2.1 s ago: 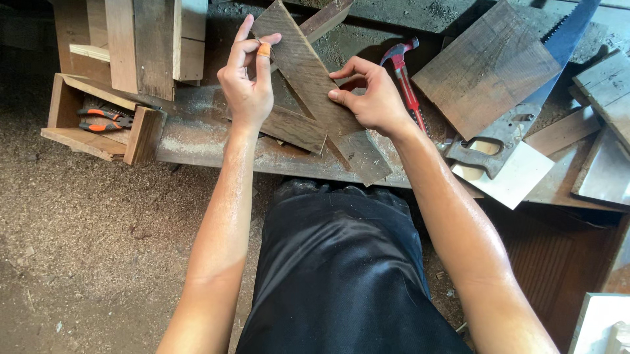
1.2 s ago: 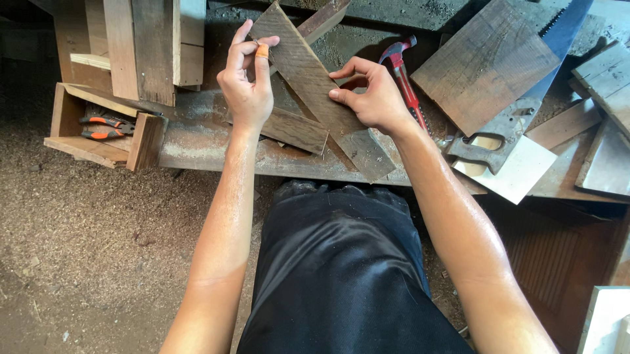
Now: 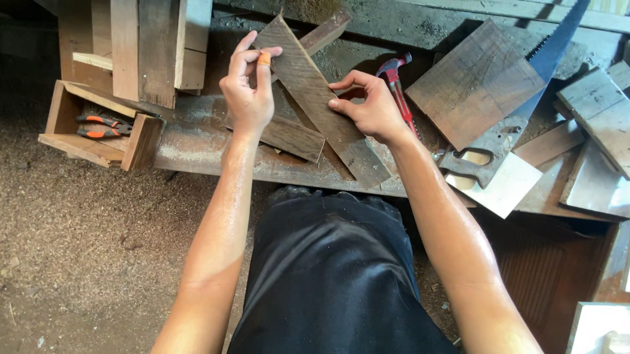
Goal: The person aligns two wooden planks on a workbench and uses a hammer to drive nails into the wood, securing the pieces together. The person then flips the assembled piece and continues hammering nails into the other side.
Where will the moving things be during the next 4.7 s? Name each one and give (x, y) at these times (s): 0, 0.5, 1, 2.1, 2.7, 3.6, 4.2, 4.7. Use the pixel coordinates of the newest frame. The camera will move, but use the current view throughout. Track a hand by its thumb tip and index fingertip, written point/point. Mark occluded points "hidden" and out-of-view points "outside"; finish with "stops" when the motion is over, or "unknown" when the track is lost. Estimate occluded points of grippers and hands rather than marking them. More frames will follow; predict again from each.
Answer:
long brown wooden plank: (319, 101) (318, 101) (314, 103) (320, 106) (324, 111) (331, 110) stops
small metal nail: (262, 51) (260, 50) (263, 53) (264, 51) (279, 67) (298, 55) (291, 56) (259, 48)
left hand: (265, 53)/(267, 56) (264, 54)/(266, 56) (266, 59)/(267, 61) (268, 53)/(269, 55) (282, 70)/(280, 68) (301, 62)/(296, 60) (294, 60)/(291, 54) (258, 54)/(258, 47)
right hand: (329, 103)/(332, 93) (329, 106)/(333, 94) (330, 108)/(333, 95) (332, 108)/(336, 97) (338, 110)/(341, 99) stops

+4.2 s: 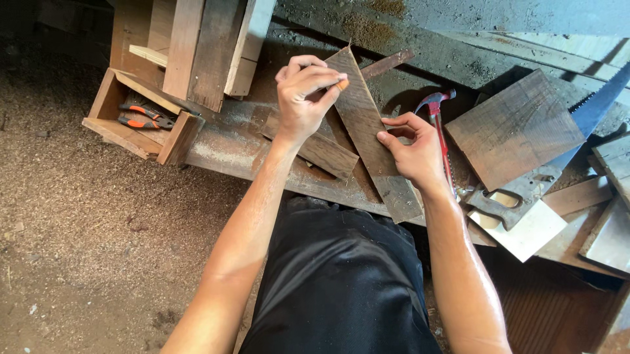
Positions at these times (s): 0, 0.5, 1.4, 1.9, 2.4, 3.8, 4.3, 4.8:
red claw hammer: (439, 131) (439, 131) (439, 131) (439, 131) (439, 131) (444, 137) (410, 122) (380, 122)
small metal nail: (344, 79) (318, 70) (350, 80) (352, 78) stops
left hand: (346, 83)/(344, 78) (316, 75)/(317, 69) (352, 82)/(351, 82) (355, 82)/(351, 81) (353, 83)/(350, 81) (357, 77)/(356, 75) (358, 80)/(357, 79) (355, 80)/(352, 79)
right hand: (379, 135)/(382, 124) (379, 135)/(383, 123) (380, 134)/(384, 123) (382, 134)/(386, 123) (381, 134)/(386, 123) (442, 154)/(452, 146) (417, 158)/(422, 136) (388, 152)/(396, 127)

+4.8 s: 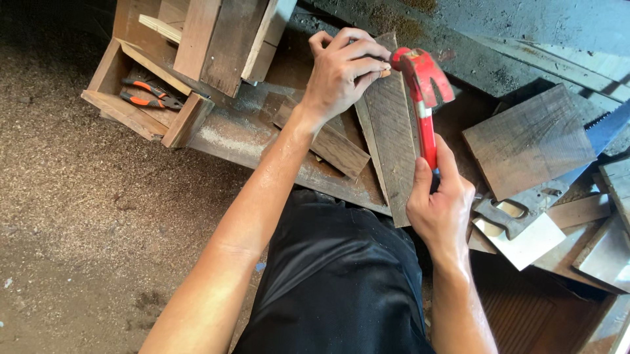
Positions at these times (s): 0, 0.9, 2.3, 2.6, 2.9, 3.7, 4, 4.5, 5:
long brown wooden plank: (393, 131) (390, 134) (392, 132) (398, 137) (399, 131) (393, 137) (394, 140) stops
red claw hammer: (425, 123) (450, 103) (458, 99) (463, 99) (466, 95) (492, 130) (474, 141) (470, 98) (411, 33)
reddish-brown wooden cross board: (418, 58) (418, 58) (419, 51) (421, 31) (424, 10) (415, 47) stops
left hand: (385, 72)/(382, 70) (377, 97)/(387, 58) (363, 89)/(378, 30) (368, 95)/(392, 58) (364, 98)/(390, 60) (365, 94)/(385, 65) (367, 100)/(388, 70) (365, 101)/(389, 66) (369, 98)/(388, 64)
right hand: (417, 153)/(428, 127) (403, 144)/(426, 147) (406, 146)/(431, 145) (413, 148)/(439, 149) (418, 146)/(441, 144) (438, 170)/(465, 165) (424, 179)/(449, 175) (423, 135)/(435, 132) (386, 85)/(395, 76)

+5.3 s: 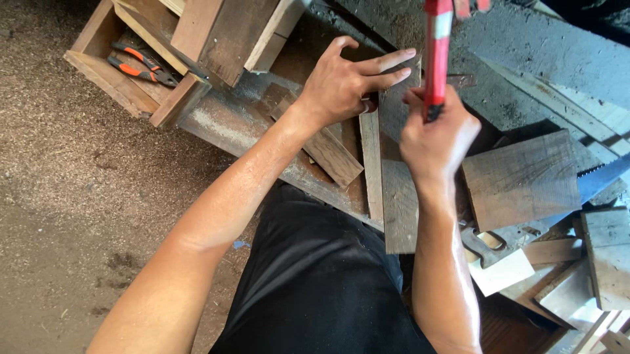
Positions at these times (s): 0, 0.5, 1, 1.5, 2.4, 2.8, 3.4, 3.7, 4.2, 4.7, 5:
long brown wooden plank: (396, 160) (395, 150) (391, 148) (394, 149) (396, 154) (389, 140) (395, 152) (397, 152) (399, 154) (400, 152) (394, 154)
red claw hammer: (438, 49) (420, 54) (381, 61) (386, 65) (431, 71) (516, 126) (459, 135) (448, 126) (448, 125) (473, 53) (406, 49)
small metal nail: hidden hidden hidden hidden hidden (440, 143) (410, 173) (405, 165) (406, 165) hidden hidden
left hand: (376, 100)/(407, 70) (370, 106)/(401, 75) (370, 99)/(409, 57) (372, 98)/(406, 67) (374, 104)/(406, 73) (375, 100)/(406, 85) (373, 95)/(401, 71) (362, 99)/(399, 74) (408, 111)/(414, 74) (409, 102)/(413, 68) (404, 92)/(408, 70)
right hand: (415, 90)/(417, 87) (419, 92)/(420, 88) (414, 94)/(409, 86) (412, 95)/(410, 89) (431, 96)/(431, 100) (450, 144)/(451, 145) (416, 169)/(416, 171) (410, 161)/(412, 166) (412, 162)/(414, 166) (433, 98)/(438, 94) (409, 86)/(415, 77)

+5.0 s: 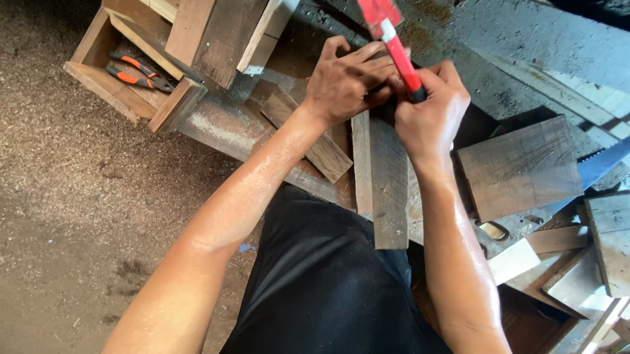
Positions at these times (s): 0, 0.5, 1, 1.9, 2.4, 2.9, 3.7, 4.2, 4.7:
red claw hammer: (394, 44) (411, 36) (384, 51) (512, 84) (434, 117) (435, 123) (455, 150) (460, 150) (459, 146)
left hand: (395, 87)/(399, 66) (394, 83)/(395, 65) (396, 78)/(400, 55) (396, 72)/(404, 60) (399, 74)/(397, 68) (397, 79)/(393, 74) (378, 127)/(407, 61) (370, 89)/(369, 62) (376, 91)/(394, 63)
right hand: (399, 81)/(405, 72) (401, 78)/(402, 67) (401, 79)/(402, 70) (479, 136)/(495, 109) (440, 165)/(451, 133) (432, 161)/(446, 131) (402, 179)/(424, 183) (412, 179)/(431, 180) (411, 178)/(430, 177)

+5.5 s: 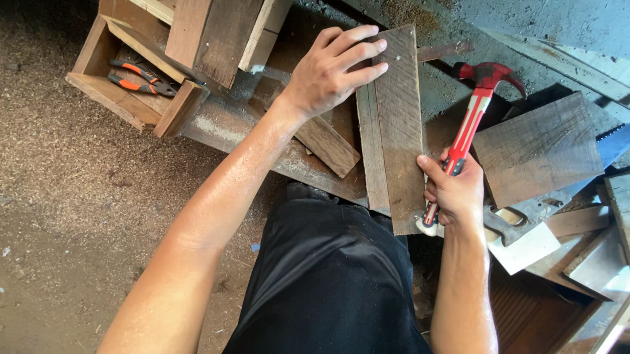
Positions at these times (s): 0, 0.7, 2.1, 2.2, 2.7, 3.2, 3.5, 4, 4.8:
long brown wooden plank: (402, 130) (400, 127) (391, 120) (390, 121) (387, 122) (388, 123) (386, 128) stops
red claw hammer: (469, 126) (468, 123) (474, 119) (474, 120) (473, 152) (466, 152) (496, 142) (438, 107) (429, 101)
reddish-brown wooden cross board: (433, 52) (433, 52) (443, 54) (440, 56) (430, 55) (437, 54) (432, 56) (413, 55) hidden
left hand: (370, 74)/(383, 68) (367, 68)/(380, 65) (359, 61)/(366, 62) (357, 61)/(366, 61) (355, 67)/(366, 62) (355, 64)/(365, 61) (362, 67)/(372, 62) (359, 70)/(372, 62) (365, 69)/(372, 63)
right hand: (421, 159)/(443, 158) (419, 157)/(442, 156) (417, 149)/(444, 149) (416, 149)/(444, 150) (418, 180)/(447, 180) (412, 187)/(439, 183) (452, 169)/(454, 173) (428, 152)/(434, 132) (421, 145)/(427, 128)

